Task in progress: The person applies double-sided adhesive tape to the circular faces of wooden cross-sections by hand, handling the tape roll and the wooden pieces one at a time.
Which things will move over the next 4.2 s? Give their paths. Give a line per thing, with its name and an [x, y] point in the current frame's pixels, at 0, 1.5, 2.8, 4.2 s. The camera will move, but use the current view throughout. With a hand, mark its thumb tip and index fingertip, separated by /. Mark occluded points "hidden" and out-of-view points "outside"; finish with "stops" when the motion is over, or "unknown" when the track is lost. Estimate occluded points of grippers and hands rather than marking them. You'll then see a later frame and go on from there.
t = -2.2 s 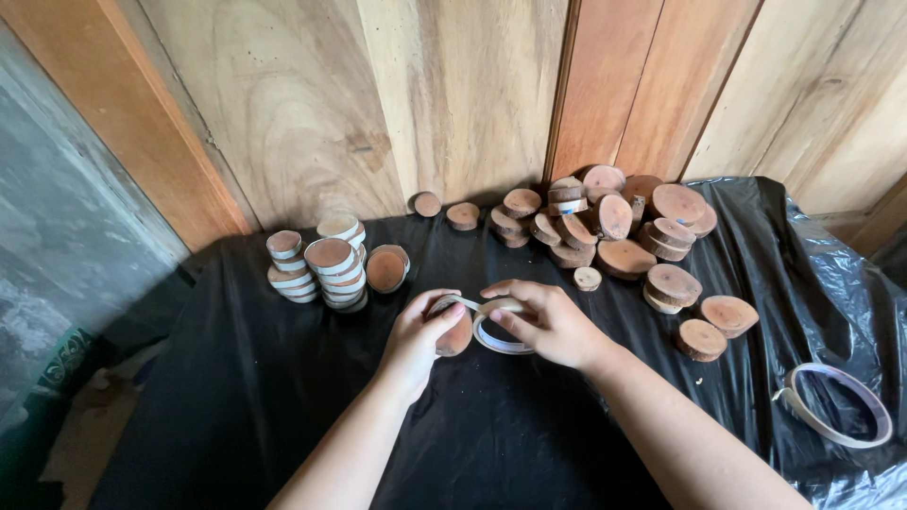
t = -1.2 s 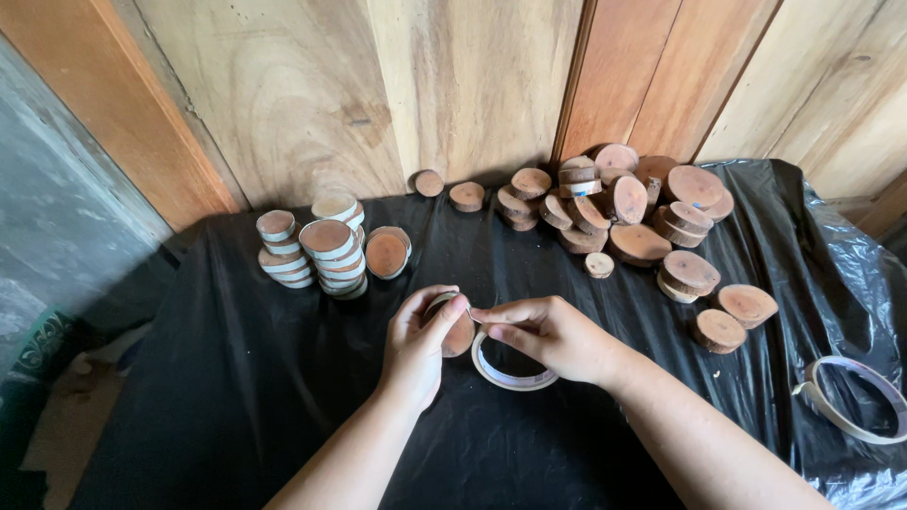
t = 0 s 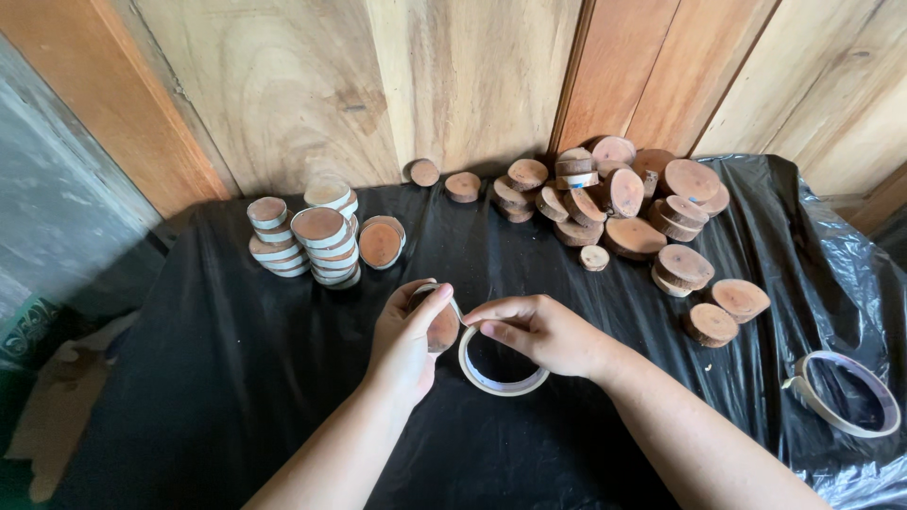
wooden slice with dark-stained face: [439, 320] [443, 314] [419, 308] [441, 299]
left hand: [458, 288]/[440, 284] [465, 293]/[443, 279] [441, 280]/[411, 272] [424, 295]/[429, 258]
right hand: [483, 324]/[461, 324] [483, 322]/[462, 316] [495, 315]/[466, 310] [498, 323]/[463, 285]

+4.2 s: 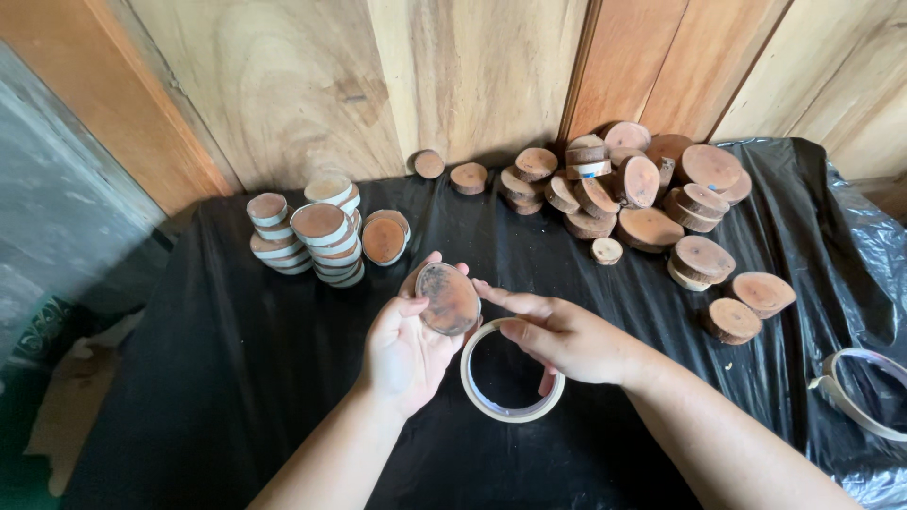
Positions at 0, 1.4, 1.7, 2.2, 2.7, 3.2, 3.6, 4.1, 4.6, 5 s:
wooden slice with dark-stained face: [446, 299] [462, 320] [472, 311] [450, 303] [471, 250] [466, 281] [464, 276] [465, 274] [464, 272] [467, 265]
roll of double-sided tape: [512, 370] [542, 330] [541, 316] [519, 300] [532, 249] [536, 289] [524, 297] [520, 295] [510, 304] [512, 307]
left hand: [428, 296]/[434, 256] [478, 326]/[483, 290] [484, 320]/[491, 294] [467, 305]/[466, 275] [500, 246]/[486, 223] [488, 279]/[485, 255] [482, 267]/[476, 244] [490, 263]/[482, 239] [477, 253]/[467, 232] [486, 255]/[474, 234]
right hand: [506, 325]/[469, 286] [537, 334]/[516, 310] [542, 299]/[516, 304] [507, 266]/[539, 297] [544, 227]/[547, 264] [534, 254]/[554, 288] [515, 260]/[538, 293] [512, 267]/[532, 294] [504, 264]/[524, 297] [507, 269]/[524, 300]

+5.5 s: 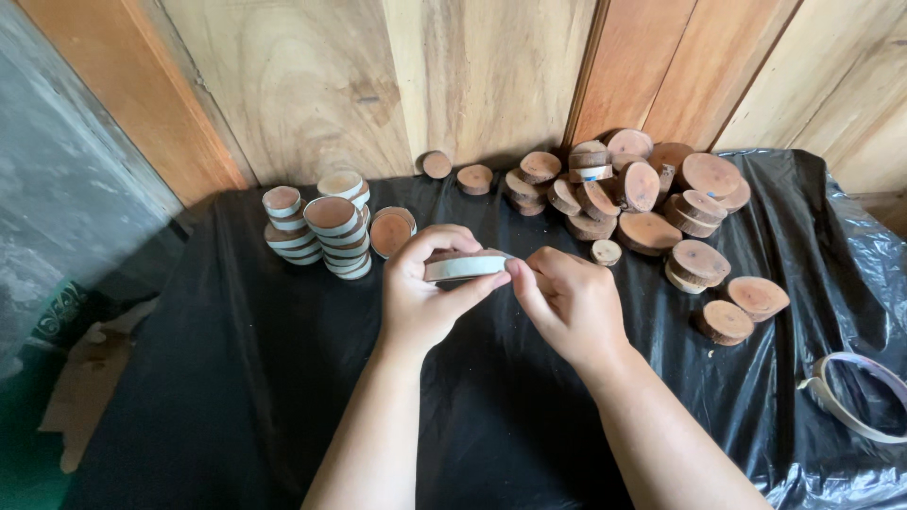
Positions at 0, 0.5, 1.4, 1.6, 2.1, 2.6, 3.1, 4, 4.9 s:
wooden slice with dark-stained face: [465, 265] [473, 278] [482, 281] [482, 282] [484, 284] [481, 284] [473, 273] [442, 268] [457, 250]
roll of double-sided tape: [526, 287] [547, 271] [566, 273] [563, 275] [565, 272] [564, 276] [539, 299] [510, 323] [504, 317]
left hand: [505, 273]/[476, 252] [513, 280]/[490, 267] [521, 283]/[507, 275] [524, 285]/[505, 275] [527, 290]/[503, 275] [528, 289]/[500, 271] [497, 253]/[473, 234] [454, 227]/[440, 230] [504, 261]/[488, 235]
right hand: [518, 263]/[525, 283] [545, 266]/[557, 281] [538, 268]/[552, 283] [531, 268]/[545, 286] [537, 266]/[550, 280] [532, 273]/[543, 293] [539, 243]/[547, 242] [492, 289]/[477, 287] [495, 278]/[481, 260]

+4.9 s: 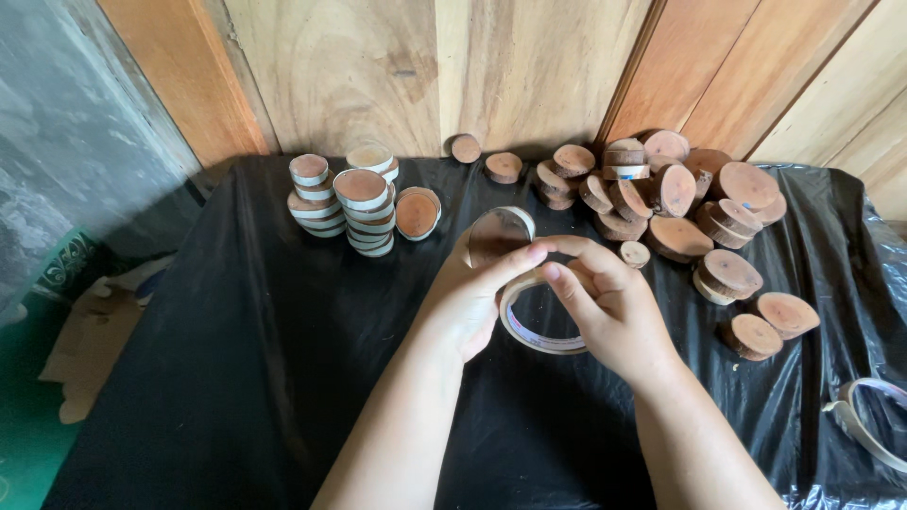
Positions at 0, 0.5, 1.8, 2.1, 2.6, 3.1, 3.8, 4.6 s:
wooden slice with dark-stained face: [499, 237] [506, 236] [484, 248] [501, 245] [506, 239] [501, 248] [506, 247] [497, 255]
roll of double-sided tape: [546, 310] [565, 288] [535, 302] [557, 290] [560, 277] [560, 288] [568, 282] [554, 274]
left hand: [550, 253]/[531, 224] [544, 252]/[468, 196] [516, 258]/[477, 240] [536, 259]/[489, 240] [546, 257]/[495, 221] [529, 262]/[462, 203] [534, 267]/[432, 173] [521, 268]/[446, 197]
right hand: [540, 269]/[526, 250] [552, 265]/[540, 236] [523, 279]/[525, 273] [540, 269]/[538, 265] [549, 266]/[548, 264] [537, 276]/[541, 265] [543, 272]/[545, 265] [540, 269]/[545, 267]

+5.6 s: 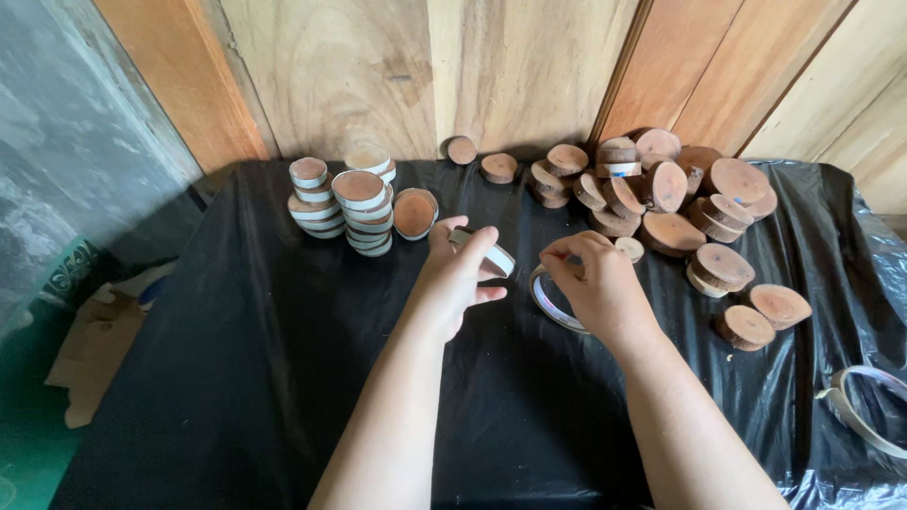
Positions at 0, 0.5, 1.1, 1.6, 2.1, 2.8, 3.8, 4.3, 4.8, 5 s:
wooden slice with dark-stained face: [485, 255] [488, 253] [432, 223] [479, 186] [425, 189] hidden [427, 183] stops
roll of double-sided tape: [564, 295] [574, 288] [569, 289] [569, 292] [567, 282] [566, 279] [519, 283] [503, 289] [490, 311] [486, 319]
left hand: [495, 226]/[464, 220] [487, 227]/[470, 209] [453, 237]/[415, 210] [490, 208]/[468, 164] [416, 209]/[442, 195] [431, 180]/[454, 178] [502, 264]/[502, 281] [478, 270]/[480, 284] [483, 312]/[469, 318] [458, 324]/[443, 327]
right hand: [548, 262]/[549, 259] [563, 250]/[560, 245] [555, 256]/[551, 251] [551, 257]/[549, 252] [553, 257]/[551, 256] [554, 258]/[552, 257] [509, 276]/[516, 262] [493, 310]/[503, 263] [487, 307]/[476, 265] [481, 369]/[467, 301]

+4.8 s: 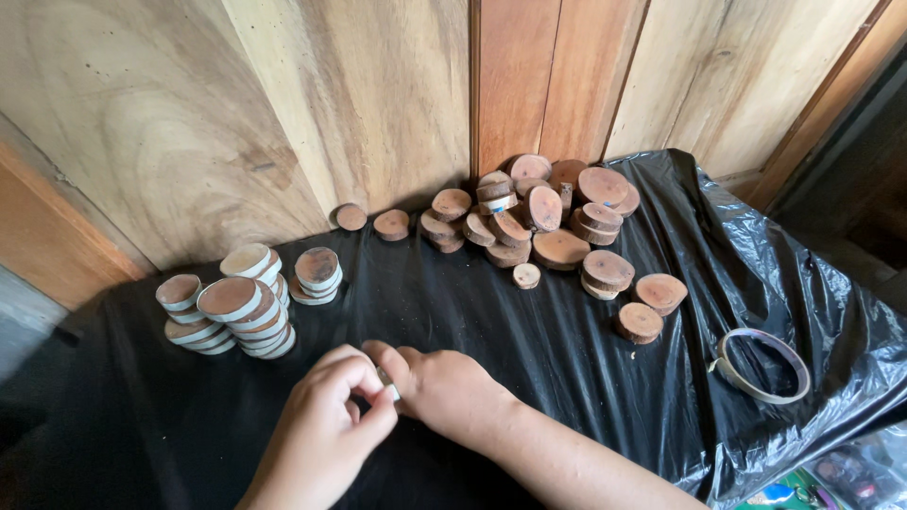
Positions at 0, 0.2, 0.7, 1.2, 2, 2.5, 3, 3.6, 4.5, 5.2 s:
roll of double-sided tape: [395, 391] [389, 404] [394, 362] [601, 238] [511, 289] [416, 368] [447, 341] [441, 404] [440, 407] hidden
round wooden slice with bark edge: [607, 269] [607, 269] [607, 269] [607, 269] [489, 324] [384, 423] [365, 406] [384, 424] [379, 421] [385, 429]
left hand: [385, 398]/[369, 412] [366, 416]/[349, 426] [355, 403]/[362, 377] [330, 387]/[323, 362] [362, 423]/[355, 382] [395, 436]/[380, 413] [370, 406]/[368, 387] [402, 433]/[391, 405] [400, 433]/[401, 415] [396, 439]/[391, 446]
right hand: [397, 383]/[373, 347] [388, 467]/[366, 393] [388, 379]/[372, 389] [572, 238]/[583, 237] [497, 367]/[490, 307] [398, 412]/[403, 389] [425, 370]/[423, 366] [432, 406]/[433, 428] [430, 410]/[437, 430] [415, 428]/[437, 439]

